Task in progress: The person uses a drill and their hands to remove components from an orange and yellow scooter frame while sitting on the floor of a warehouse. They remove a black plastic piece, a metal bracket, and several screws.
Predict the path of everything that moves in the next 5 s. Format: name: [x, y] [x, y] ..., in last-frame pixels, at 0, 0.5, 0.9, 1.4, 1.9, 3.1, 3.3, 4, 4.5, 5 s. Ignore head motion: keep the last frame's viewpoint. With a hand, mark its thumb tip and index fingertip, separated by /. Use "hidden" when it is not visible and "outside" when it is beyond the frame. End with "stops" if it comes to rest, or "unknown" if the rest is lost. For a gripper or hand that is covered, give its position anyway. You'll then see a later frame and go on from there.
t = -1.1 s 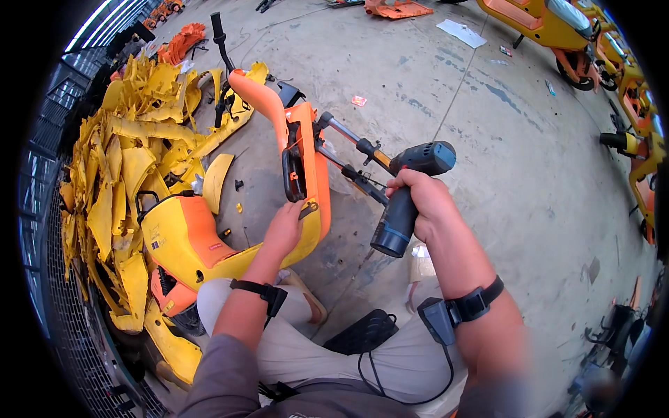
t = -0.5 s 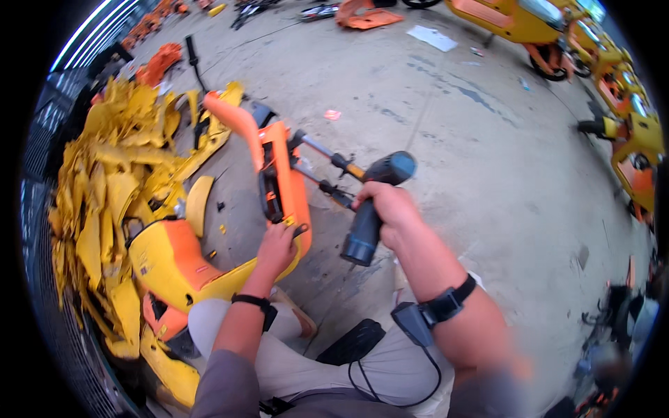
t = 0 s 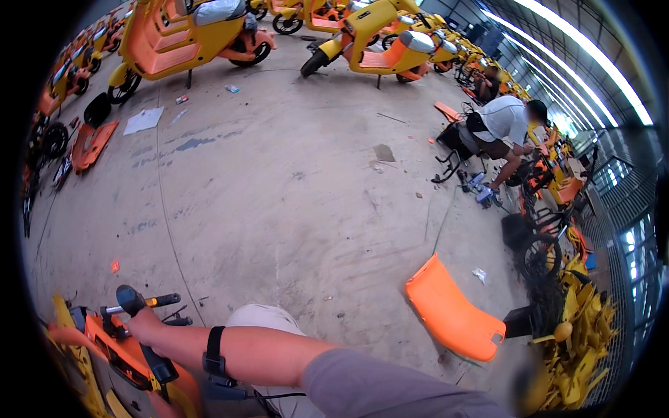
blue and black cordless drill: [142, 326] [141, 321] [144, 320] [148, 321] [154, 325] [161, 360] [174, 379] [175, 383] [180, 385] [189, 381]
left hand: [164, 390]/[152, 383] [140, 360]/[122, 346] [136, 366]/[117, 352] [162, 395]/[150, 390] [161, 397]/[152, 390] [152, 388]/[144, 389] stops
right hand: [128, 322]/[129, 326] [127, 322]/[129, 324] [134, 320]/[135, 318] [134, 324]/[139, 328] [142, 331]/[144, 328] [157, 372]/[157, 366] [175, 394]/[171, 385] [177, 396]/[173, 389] [182, 398]/[181, 392] [191, 395]/[190, 385]

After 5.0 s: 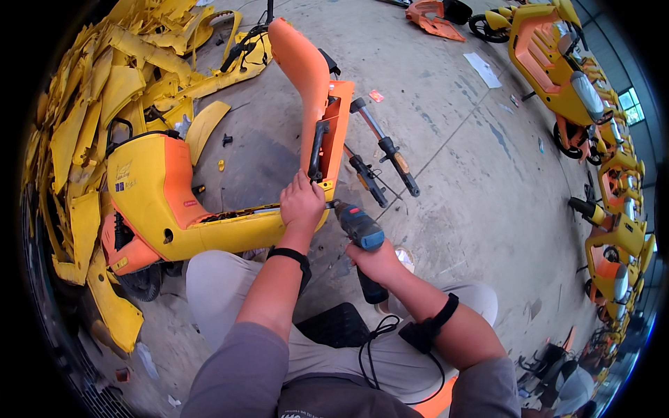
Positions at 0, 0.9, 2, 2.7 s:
blue and black cordless drill: [364, 241] [349, 232] [344, 237] [345, 236]
right hand: [347, 247]/[352, 240] [332, 228]/[334, 222] stops

